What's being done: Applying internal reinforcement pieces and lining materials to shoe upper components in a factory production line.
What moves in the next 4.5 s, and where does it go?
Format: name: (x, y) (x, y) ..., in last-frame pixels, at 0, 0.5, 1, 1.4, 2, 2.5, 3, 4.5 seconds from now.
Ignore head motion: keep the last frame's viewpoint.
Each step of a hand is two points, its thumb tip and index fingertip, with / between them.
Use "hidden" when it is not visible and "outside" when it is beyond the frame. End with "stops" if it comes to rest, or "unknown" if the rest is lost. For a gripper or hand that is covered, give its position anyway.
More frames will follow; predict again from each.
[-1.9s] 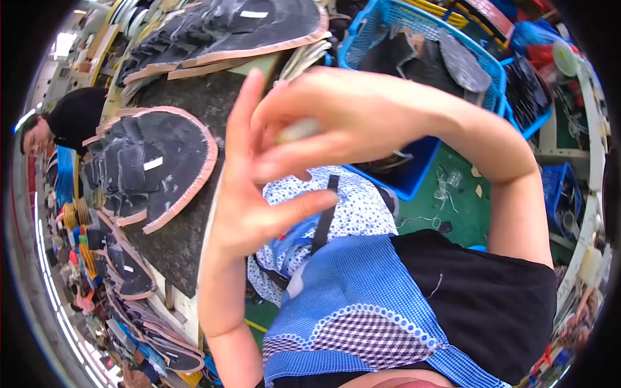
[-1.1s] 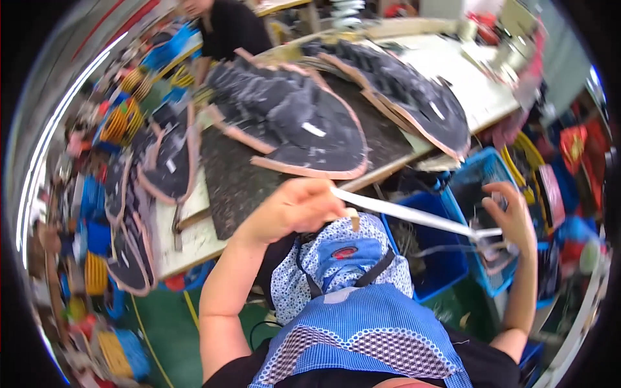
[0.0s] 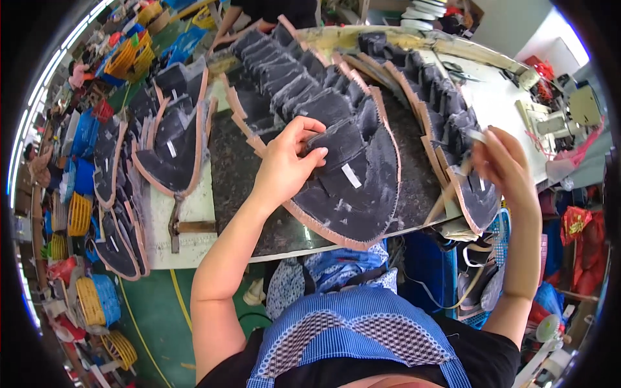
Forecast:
white adhesive tape with tan backing: (464, 170) (373, 177) (367, 132) (402, 170) (391, 159) (396, 168) (362, 105) (340, 85)
left hand: (325, 154)/(322, 132) (317, 168)/(325, 138) (323, 159)/(326, 137) (327, 158)/(338, 134) (312, 134)/(309, 118) (317, 131)/(318, 117) (312, 134)/(328, 109) (305, 121)/(310, 98)
right hand: (491, 140)/(477, 143) (335, 153)/(329, 149) (369, 134)/(377, 106) (376, 118)/(379, 108) (351, 123)/(349, 126) (335, 125)/(339, 117) (357, 110)/(364, 86) (340, 88)/(343, 63)

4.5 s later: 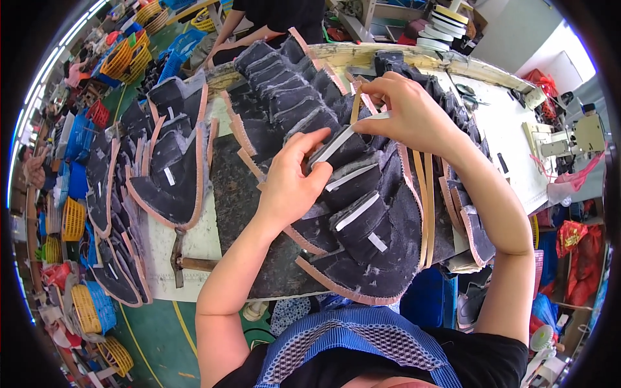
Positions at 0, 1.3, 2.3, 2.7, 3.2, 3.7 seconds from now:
white adhesive tape with tan backing: (364, 121) (345, 114) (378, 143) (394, 158) (391, 159) (340, 96)
left hand: (323, 163)/(328, 134) (305, 147)/(304, 125) (289, 125)/(282, 106) (288, 134)/(294, 106) (290, 133)/(297, 108) (292, 123)/(300, 101)
right hand: (364, 127)/(367, 94) (337, 123)/(348, 112) (362, 68)/(357, 76) (311, 101)/(322, 108) (305, 120)/(305, 117) (340, 100)/(356, 80)

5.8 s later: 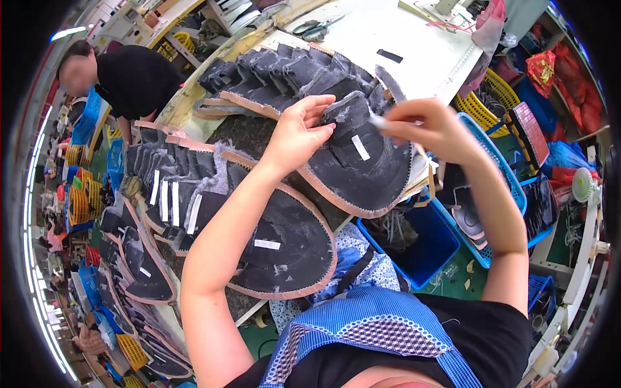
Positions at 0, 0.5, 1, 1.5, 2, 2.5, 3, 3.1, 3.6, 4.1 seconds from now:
white adhesive tape with tan backing: (427, 170) (402, 160) (376, 98) (417, 90) (411, 132) (367, 87) (373, 83) (413, 120) (399, 95) (391, 117)
left hand: (333, 128)/(336, 98) (335, 122)/(336, 105) (337, 120)/(343, 102) (328, 107)/(322, 90) (333, 108)/(333, 82) (334, 100)/(333, 87) (358, 97)/(353, 85) (350, 97)/(344, 82) (315, 92)/(305, 83) (311, 95)/(312, 68)
right hand: (391, 126)/(386, 127) (345, 121)/(347, 115) (367, 99)/(369, 77) (419, 36)/(419, 50) (351, 100)/(352, 99) (374, 88)/(385, 79) (370, 88)/(375, 76) (375, 66)/(381, 64) (349, 34)/(351, 47) (319, 88)/(319, 86)

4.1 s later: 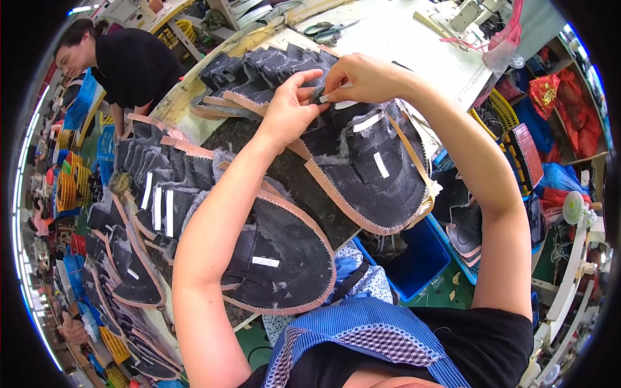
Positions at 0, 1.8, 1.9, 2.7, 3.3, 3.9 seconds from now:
white adhesive tape with tan backing: (403, 136) (400, 115) (400, 115) (401, 96) (379, 80) (382, 92)
left hand: (322, 104)/(325, 74) (307, 83)/(312, 64) (307, 82)/(312, 65) (320, 79)/(315, 63) (294, 73)/(276, 71) (280, 84)/(282, 59)
right hand: (332, 98)/(330, 94) (318, 78)/(316, 72) (317, 78)/(317, 71) (359, 32)/(367, 32) (321, 25)/(324, 33) (287, 71)/(288, 69)

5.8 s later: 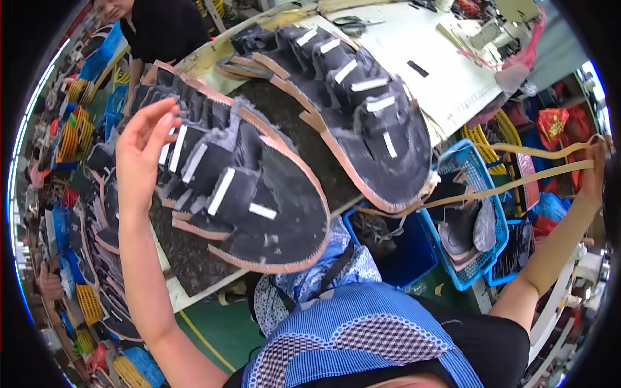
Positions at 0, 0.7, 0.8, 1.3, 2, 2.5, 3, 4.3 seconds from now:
round blue plastic basket: hidden (387, 378) (387, 378) (387, 378) (387, 378) (387, 378) (387, 378) (302, 340)
left hand: (166, 118)/(170, 103) (171, 360)/(170, 352) (205, 376)/(205, 370) (282, 326)/(289, 324) (316, 344)/(319, 338) (361, 348)/(360, 337) (391, 353)/(390, 339) (371, 360)/(371, 359)

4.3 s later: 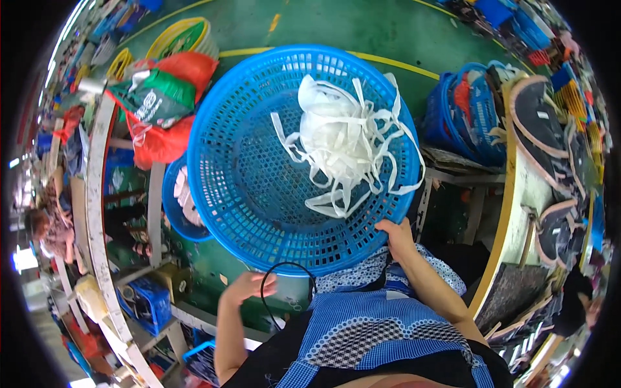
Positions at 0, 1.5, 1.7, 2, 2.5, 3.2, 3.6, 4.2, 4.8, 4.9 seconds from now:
round blue plastic basket: (303, 160) (296, 158) (298, 162) (308, 158) (309, 163) (322, 157) (302, 167) (189, 216) (235, 206) (235, 206)
stack of white reinforcement pieces: (328, 114) (328, 114) (328, 114) (328, 114) (328, 114) (354, 142) (328, 146) (156, 251) (339, 163) (400, 176)
tangle of white strips: (349, 155) (337, 157) (334, 157) (331, 184) (296, 210) (300, 202) stops
left hand: (266, 276)/(267, 277) (176, 188)/(170, 154) (362, 105)/(333, 84) (333, 185)/(329, 180) (352, 198)/(351, 184) (347, 141)/(331, 127) (334, 169)/(313, 143) (153, 273)/(155, 260) (309, 169)/(309, 148) (367, 174)/(367, 149)
right hand: (376, 223)/(374, 209) (377, 226)/(374, 216) (373, 231)/(370, 219) (378, 229)/(376, 219) (373, 225)/(375, 213) (381, 230)/(381, 220) (385, 220)/(387, 207) (258, 192)/(266, 182) (392, 200)/(382, 177) (425, 222)/(422, 195)

